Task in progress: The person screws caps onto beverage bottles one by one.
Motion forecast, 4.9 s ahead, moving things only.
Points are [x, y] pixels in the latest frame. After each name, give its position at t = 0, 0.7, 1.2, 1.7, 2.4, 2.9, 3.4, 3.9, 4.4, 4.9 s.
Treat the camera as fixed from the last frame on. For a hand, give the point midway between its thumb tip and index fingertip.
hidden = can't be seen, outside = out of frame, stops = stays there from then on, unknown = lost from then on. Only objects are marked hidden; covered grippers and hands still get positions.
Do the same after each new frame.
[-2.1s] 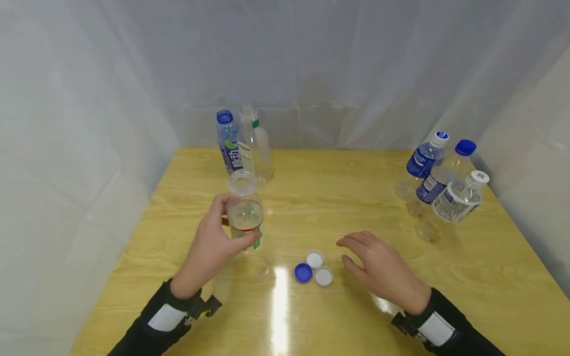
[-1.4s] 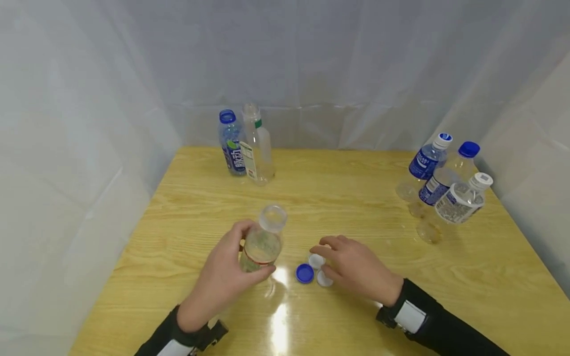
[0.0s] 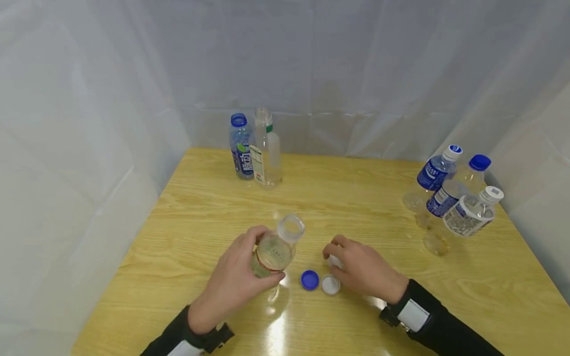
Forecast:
clear bottle with red-edged pale green label: [275, 251] [285, 260] [291, 263] [292, 266] [295, 274] [299, 277] [299, 273] [301, 273] [302, 270] [307, 259]
white bottle cap: [335, 261] [339, 238] [331, 245] [329, 255] [333, 266] [342, 267] [341, 262] [342, 263] [344, 260] [347, 245]
left hand: [272, 252] [279, 261] [282, 265] [285, 267] [288, 274] [293, 275] [294, 271] [295, 270] [296, 267] [301, 258]
right hand: [318, 259] [329, 244] [318, 249] [314, 254] [317, 266] [326, 264] [321, 255] [326, 262] [327, 257] [329, 240]

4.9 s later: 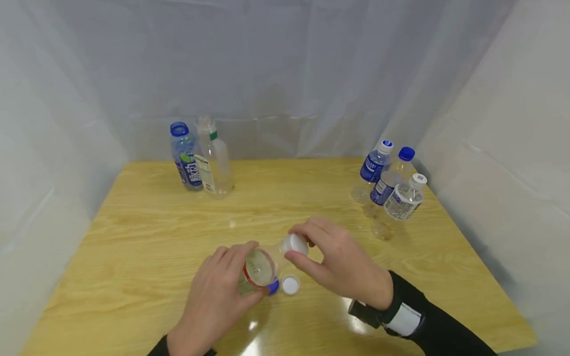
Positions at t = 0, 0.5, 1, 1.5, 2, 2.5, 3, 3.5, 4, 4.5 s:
clear bottle with red-edged pale green label: [263, 265] [293, 219] [342, 196] [356, 193] stops
white bottle cap: [297, 245] [329, 197] [360, 170] [368, 167] [370, 167] stops
left hand: [257, 265] [245, 260] [238, 262] [235, 263] stops
right hand: [281, 242] [312, 196] [345, 168] [354, 165] [357, 163] [355, 163] [341, 169] [315, 192] [296, 222] [284, 247]

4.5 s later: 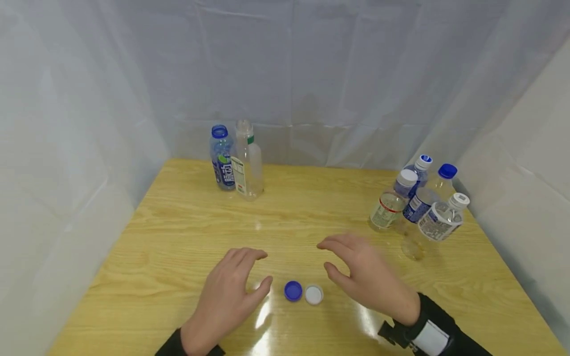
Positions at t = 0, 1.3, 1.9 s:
left hand: [263, 264] [239, 161] [237, 158]
right hand: [311, 254] [305, 274] [309, 277]

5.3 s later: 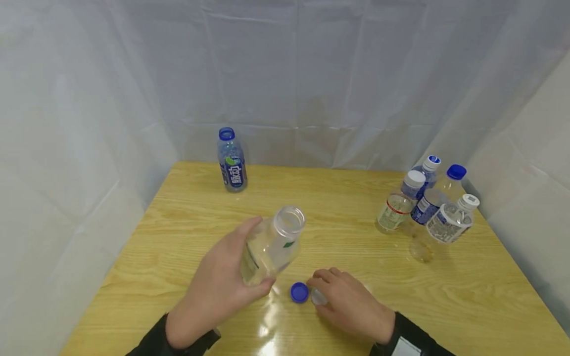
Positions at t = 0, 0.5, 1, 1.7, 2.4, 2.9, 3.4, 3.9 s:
tall clear bottle with white and green label: [270, 248] [272, 253] [271, 255] [273, 259] [280, 263] [284, 266] [288, 268] [290, 272]
white bottle cap: [319, 296] [318, 296] [316, 294] [324, 285] [338, 252] [339, 238] [325, 249] [328, 259]
left hand: [261, 247] [264, 251] [262, 252] [263, 255] [268, 262] [269, 266] [273, 268] [275, 272]
right hand: [304, 291] [303, 292] [305, 293] [308, 277] [321, 248] [330, 247] [316, 253] [311, 256]

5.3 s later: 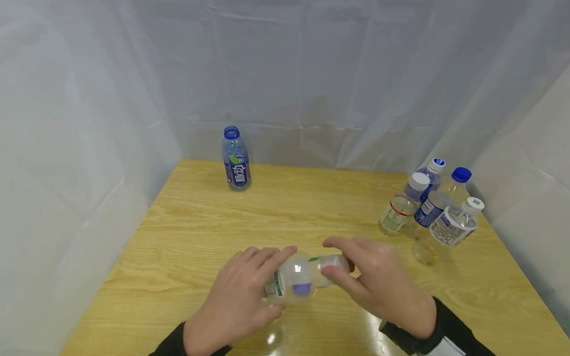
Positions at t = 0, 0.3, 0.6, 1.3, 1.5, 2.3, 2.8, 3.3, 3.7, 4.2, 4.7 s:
tall clear bottle with white and green label: [298, 277] [297, 277] [299, 277] [303, 276] [305, 277] [349, 255] [400, 233] [412, 228] stops
white bottle cap: [340, 266] [336, 273] [341, 272] [344, 266] [347, 265] [394, 228] [429, 200] [438, 195] stops
left hand: [283, 275] [281, 275] [285, 275] [287, 273] [290, 272] [293, 265] [283, 264] [280, 265] [279, 264] stops
right hand: [314, 255] [316, 274] [322, 272] [324, 262] [326, 260] [369, 223] [409, 196] [420, 190] [425, 187] [425, 185] [420, 187]

